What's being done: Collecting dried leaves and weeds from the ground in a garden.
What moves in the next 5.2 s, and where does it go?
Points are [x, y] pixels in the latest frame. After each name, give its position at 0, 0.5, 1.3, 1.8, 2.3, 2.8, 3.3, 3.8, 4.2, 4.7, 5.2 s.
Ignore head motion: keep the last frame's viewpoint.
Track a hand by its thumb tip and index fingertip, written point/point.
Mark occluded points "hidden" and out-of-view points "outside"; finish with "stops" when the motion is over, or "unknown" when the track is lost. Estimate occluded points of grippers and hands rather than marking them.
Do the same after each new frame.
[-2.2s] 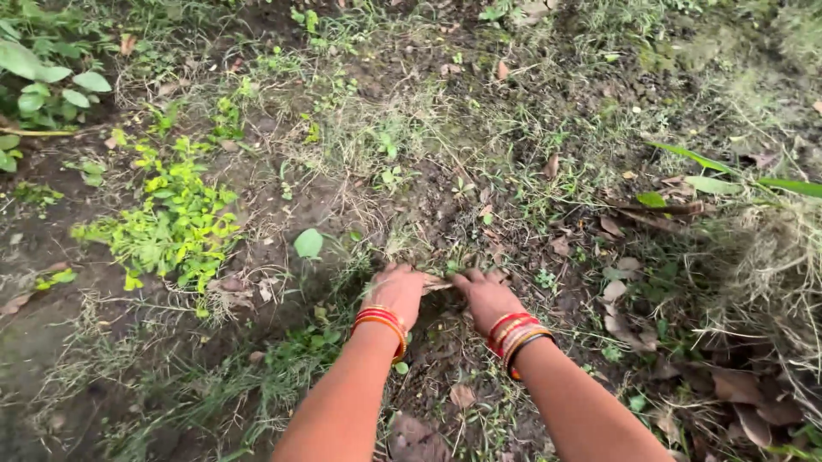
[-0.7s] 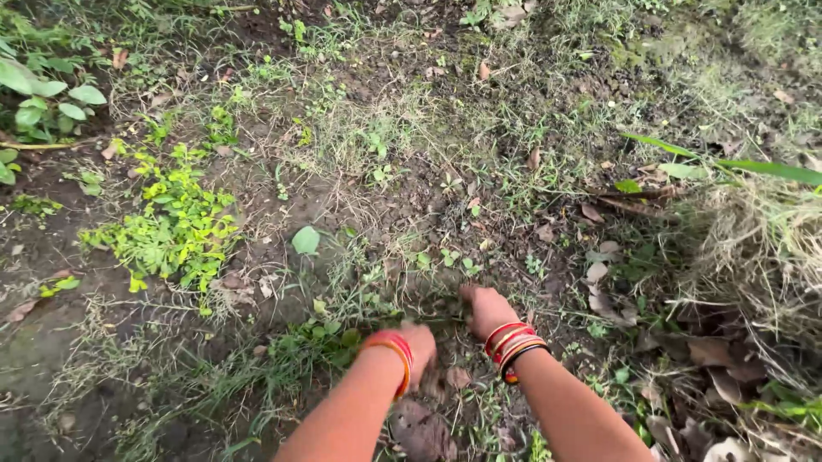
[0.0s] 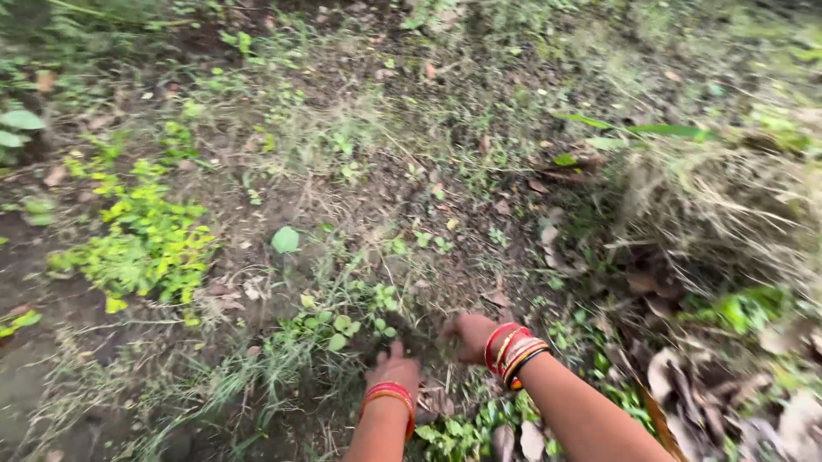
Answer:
large gray-brown dried leaf: [434, 403] [463, 403] [492, 419] [724, 259] stops
bunch of green weeds: [469, 432] [469, 432] [469, 432] [469, 432] [469, 432] [603, 456] [702, 367] [763, 309] [741, 319] stops
left hand: [407, 393]/[415, 366] [447, 377]/[437, 360] [464, 411]/[474, 402] [717, 272]/[712, 242] [624, 388]/[630, 370] outside/[588, 435] [700, 342]/[699, 338] [746, 294]/[750, 256] [576, 368]/[584, 352] [481, 387]/[479, 372] [353, 288]/[347, 263]
right hand: [465, 358]/[448, 342] [505, 435]/[488, 400] [522, 429]/[511, 411] [738, 292]/[758, 267] [722, 395]/[735, 348] outside/[617, 422] [733, 365]/[736, 348] [782, 350]/outside [623, 428]/[622, 372] [619, 342]/[620, 338] [496, 306]/[501, 270]

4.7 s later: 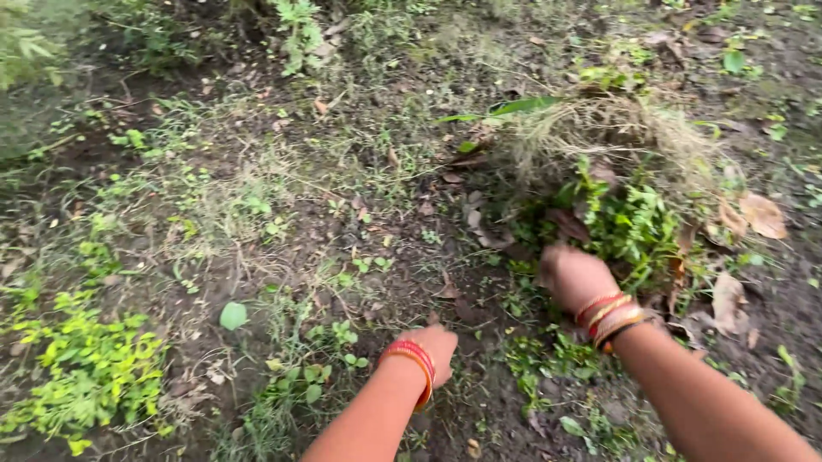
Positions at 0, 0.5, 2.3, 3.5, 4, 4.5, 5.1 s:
bunch of yellow-green leafy sprigs: [90, 372] [90, 372] [89, 367] hidden [508, 263] stops
broad muddy brown leaf: hidden hidden hidden hidden hidden [423, 204] [486, 231]
left hand: [441, 371]/[438, 358] [297, 328]/[285, 306] [159, 392]/[158, 402] [178, 354]/[138, 325] [172, 362]/[177, 352] [372, 236]/[371, 228] [186, 407]/[157, 383]
right hand: [546, 283]/[546, 279] [429, 293]/[422, 260] [452, 261]/[447, 213] unknown

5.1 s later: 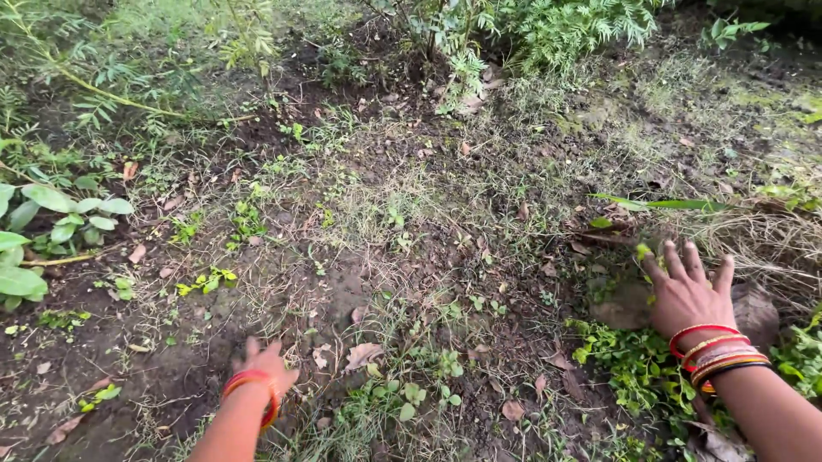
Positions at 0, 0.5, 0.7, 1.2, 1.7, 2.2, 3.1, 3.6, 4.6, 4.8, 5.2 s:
left hand: [298, 370]/[279, 339] [317, 369]/[308, 370] [362, 333]/[356, 336] [454, 264]/[443, 266] [572, 261]/[534, 245] [659, 263]/[640, 274] [620, 261]/[596, 247] [544, 263]/[532, 247] [719, 303]/[708, 271] [660, 280]/[657, 245] [462, 316]/[459, 283]
right hand: [665, 296]/[648, 252] [564, 335]/[565, 286] [486, 364]/[473, 302] [457, 275]/[450, 247] [665, 246]/[651, 229] [705, 263]/[717, 224] [683, 276]/[701, 230] [620, 343]/[588, 310] [652, 302]/[629, 287] [580, 322]/[574, 299] [600, 333]/[609, 314]

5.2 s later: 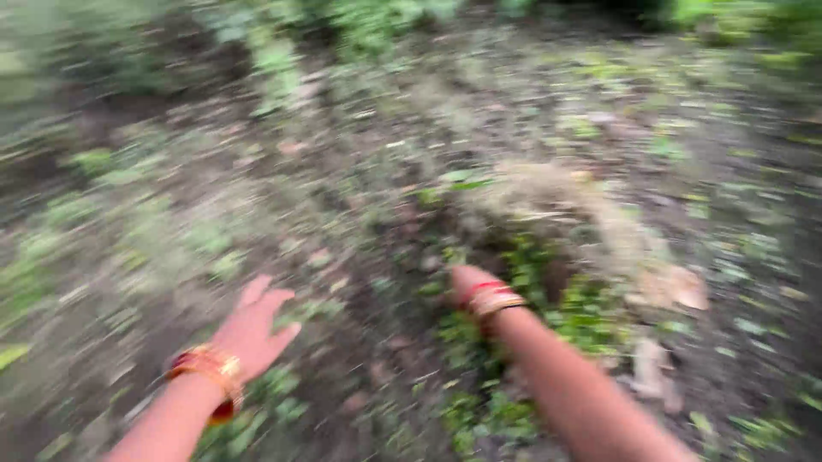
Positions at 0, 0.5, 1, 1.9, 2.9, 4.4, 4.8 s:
handful of grass clippings: hidden hidden hidden hidden outside [601, 201] hidden
left hand: [290, 328]/[285, 295] outside/[103, 457] [205, 443]/[202, 410] [241, 459]/[239, 426] outside [590, 182]/[553, 165] outside
right hand: [439, 300]/[448, 279] [261, 429]/[248, 379] [244, 435]/[238, 388] [508, 253]/[518, 245] outside [621, 227]/[618, 215] [694, 195]/[693, 171]

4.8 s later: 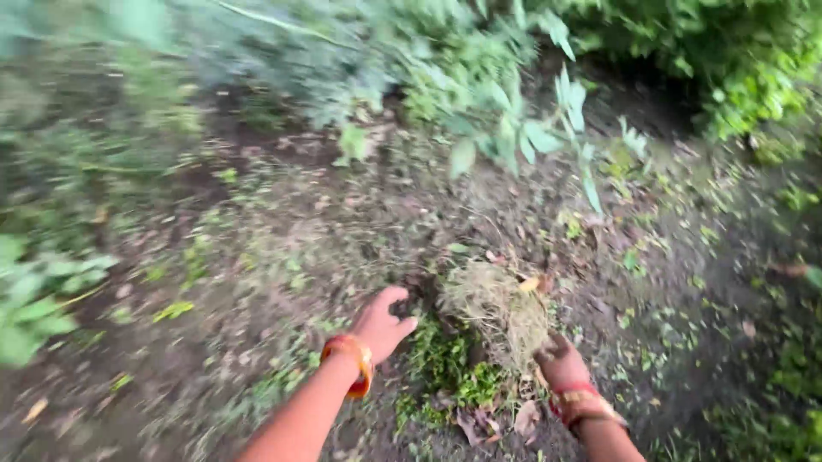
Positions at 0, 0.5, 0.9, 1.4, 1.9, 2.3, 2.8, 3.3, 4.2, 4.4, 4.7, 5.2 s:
small yellow-orange leaf: [36, 409] [36, 409] [36, 409] [36, 409] [36, 409] [36, 409] [36, 409] [36, 409] [59, 430] [64, 435] [45, 435] [12, 434]
small tan dried leaf: hidden hidden hidden hidden hidden hidden hidden hidden [9, 404] [9, 404] [9, 404] outside
left hand: [412, 320]/[401, 294] [92, 407]/[58, 350] outside outside outside outside outside [42, 428]/[36, 422] [54, 431]/[53, 426] [62, 439]/[67, 433] [52, 431]/[53, 425] [20, 438]/[15, 435]
right hand: [534, 353]/[549, 335] [293, 304]/[307, 262] outside outside outside outside outside [70, 413]/[72, 403] [93, 413]/[89, 412] [97, 409]/[98, 403] [125, 409]/[128, 407] [93, 418]/[91, 413]

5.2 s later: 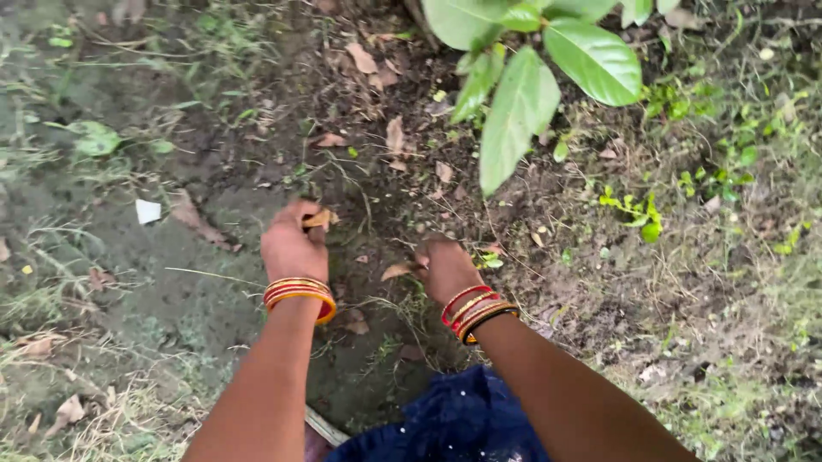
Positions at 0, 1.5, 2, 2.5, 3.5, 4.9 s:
small yellow-orange leaf: [320, 218] [240, 231] hidden hidden hidden hidden
long narrow brown leaf: [199, 221] [250, 246] [337, 237] [489, 190] [605, 83] hidden
small tan dried leaf: [397, 271] [280, 327] [450, 271] [584, 231] [771, 205] [606, 283]
left hand: [319, 224]/[315, 214] [243, 265]/[234, 245] [303, 247]/[310, 234] [479, 201]/[470, 178] [591, 105]/[587, 96] [462, 267]/[465, 255]
right hand: [422, 272]/[425, 263] [348, 322]/[356, 314] [460, 239]/[462, 236] [540, 204]/[546, 186] [624, 206]/[624, 198] [530, 258]/[532, 248]

